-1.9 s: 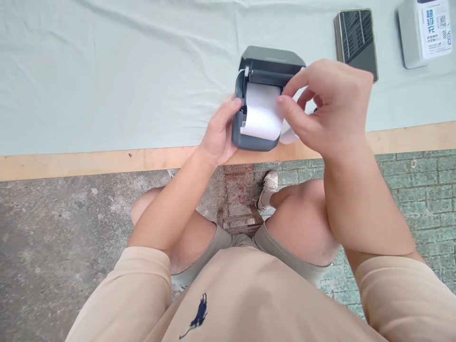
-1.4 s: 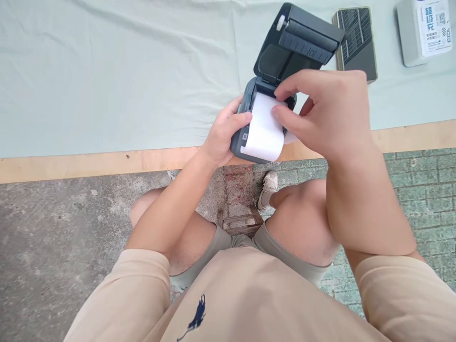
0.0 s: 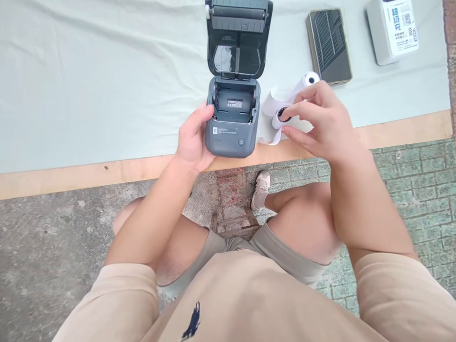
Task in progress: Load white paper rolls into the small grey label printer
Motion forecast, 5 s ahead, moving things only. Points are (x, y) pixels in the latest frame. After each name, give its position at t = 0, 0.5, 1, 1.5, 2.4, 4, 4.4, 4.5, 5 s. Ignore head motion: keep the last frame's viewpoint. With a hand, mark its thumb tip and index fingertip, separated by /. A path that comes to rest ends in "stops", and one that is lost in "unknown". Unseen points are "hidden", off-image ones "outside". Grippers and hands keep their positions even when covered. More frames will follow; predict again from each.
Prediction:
small grey label printer: (233, 112) (236, 112) (234, 107) (229, 110) (224, 115) (231, 112) (233, 110) (232, 111) (232, 114)
white paper roll with small core: (299, 90) (299, 90) (299, 90) (299, 90) (299, 90) (299, 90) (299, 90) (299, 90) (319, 60)
white paper roll with wide black core: (282, 118) (281, 99) (242, 95) (226, 98) (219, 139) hidden (331, 90) stops
left hand: (209, 101)/(233, 99) (221, 106)/(230, 99) (218, 101)/(228, 96) (224, 114)/(221, 99) (209, 108)/(218, 104) (214, 106)/(230, 100) (214, 108)/(232, 88) (215, 110)/(229, 86) (215, 108)/(229, 98)
right hand: (282, 131)/(279, 123) (285, 129)/(293, 104) (242, 112)/(239, 101) (243, 95)/(248, 98) (221, 115)/(211, 69) unknown

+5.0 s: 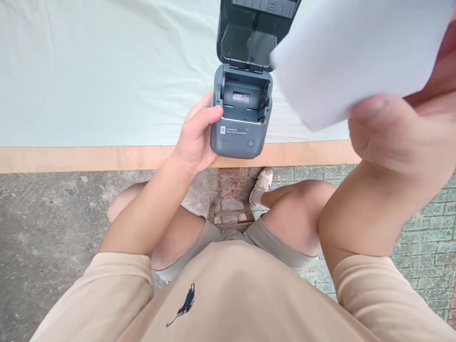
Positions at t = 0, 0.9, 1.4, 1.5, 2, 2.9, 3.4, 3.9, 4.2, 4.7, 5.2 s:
small grey label printer: (242, 108) (242, 110) (239, 108) (240, 109) (241, 111) (240, 109) (238, 109) (239, 105) (246, 117) (228, 99) (236, 95)
white paper roll with small core: (370, 52) (255, 101) (249, 95) (250, 99) (253, 104) (238, 140) (236, 137) (239, 100) (257, 120) (332, 63) (288, 89)
left hand: (222, 99)/(239, 89) (210, 88)/(240, 91) (212, 90)/(239, 91) (214, 91)/(239, 92) (225, 104)/(237, 90) (216, 92)/(234, 86) (206, 86)/(233, 93) (207, 85)/(233, 86) (236, 110)/(245, 95) (202, 86)/(230, 89) (210, 85)/(237, 83)
right hand: (346, 94)/(365, 28) (260, 110)/(252, 88) (250, 107)/(243, 88) (251, 109)/(244, 90) (248, 108)/(250, 90) (255, 81)/(254, 31) (246, 98)/(243, 54) (276, 62)/(263, 73) (262, 122)/(261, 119) (317, 92)/(323, 57) (403, 90)/(423, 49)

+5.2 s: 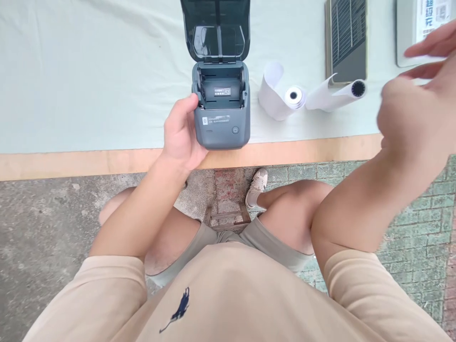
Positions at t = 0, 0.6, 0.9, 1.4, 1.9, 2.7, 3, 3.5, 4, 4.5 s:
small grey label printer: (222, 101) (226, 106) (225, 114) (223, 113) (223, 112) (220, 112) (212, 111) (215, 113) (221, 111) (223, 112)
white paper roll with wide black core: (346, 94) (298, 117) (241, 103) (227, 95) (229, 101) (225, 114) (212, 137) (216, 141) (224, 137) (226, 140)
left hand: (197, 92)/(222, 90) (205, 97)/(225, 93) (209, 109)/(217, 98) (204, 106)/(214, 102) (207, 109)/(214, 99) (205, 108)/(220, 97) (186, 92)/(217, 96) (192, 99)/(216, 99) (189, 100)/(209, 104) (197, 103)/(214, 105)
right hand: (373, 94)/(386, 58) (287, 130)/(296, 81) (232, 113)/(235, 94) (222, 110)/(244, 95) (228, 114)/(247, 102) (255, 53)/outside (226, 99)/(232, 52) (217, 115)/(227, 60) unknown

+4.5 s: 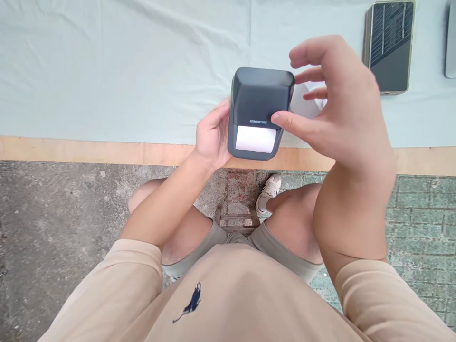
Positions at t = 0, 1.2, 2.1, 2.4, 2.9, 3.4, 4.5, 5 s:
white paper roll with small core: (302, 106) (302, 106) (341, 88) (319, 106) (317, 108) (331, 134) (267, 108) (251, 140)
white paper roll with wide black core: (256, 140) (434, 33) (374, 76) (362, 85) stops
left hand: (233, 102)/(250, 104) (241, 101)/(261, 101) (249, 102)/(265, 97) (247, 101)/(267, 93) (248, 99)/(260, 103) (251, 103)/(264, 98) (251, 115)/(256, 100) (240, 95)/(254, 97)
right hand: (273, 124)/(281, 70) (391, 75)/(404, 52) (323, 109)/(330, 106) (310, 122)/(311, 109) (301, 124)/(308, 110) (316, 159)/(304, 109) (295, 64)/(296, 30) (258, 102)/(269, 60)

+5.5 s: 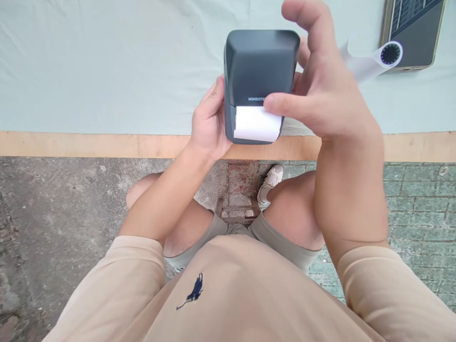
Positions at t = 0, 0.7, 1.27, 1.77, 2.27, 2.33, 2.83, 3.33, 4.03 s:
small grey label printer: (259, 85) (270, 100) (267, 89) (267, 85) (270, 87) (271, 87) (266, 94) (269, 89) (260, 95)
white paper roll with small core: (256, 123) (279, 104) (334, 97) (329, 106) stops
white paper roll with wide black core: (378, 61) (378, 61) (378, 61) (378, 61) (299, 101) (292, 90) (272, 92) (261, 121) (251, 126)
left hand: (226, 73)/(249, 71) (262, 100)/(269, 78) (246, 79)/(263, 67) (247, 72)/(261, 55) (255, 82)/(257, 63) (258, 85)/(260, 64) (266, 99)/(260, 68) (231, 52)/(279, 74) (213, 75)/(240, 82)
right hand: (262, 111)/(272, 14) (277, 109)/(276, 98) (317, 117)/(325, 96) (359, 88)/(398, 50) (308, 119)/(324, 77) (292, 107)/(300, 82) (263, 121)/(275, 120) outside (265, 106)/(271, 44)

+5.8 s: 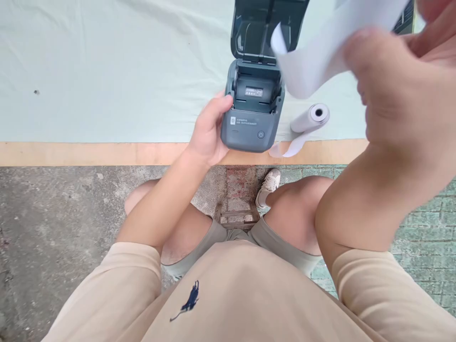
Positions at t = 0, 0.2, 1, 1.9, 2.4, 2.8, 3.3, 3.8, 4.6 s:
small grey label printer: (253, 101) (251, 101) (251, 97) (257, 113) (261, 103) (270, 97) (266, 99) (270, 96) (275, 98)
white paper roll with small core: (311, 119) (311, 119) (314, 118) (315, 119) (317, 106) (385, 73) (278, 81) (280, 82) (273, 121)
left hand: (232, 92)/(251, 93) (227, 88)/(246, 94) (224, 89)/(241, 83) (225, 90)/(255, 101) (243, 97)/(255, 92) (258, 89)/(264, 81) (258, 97)/(260, 90) (261, 94)/(262, 86) (267, 82)/(271, 89)

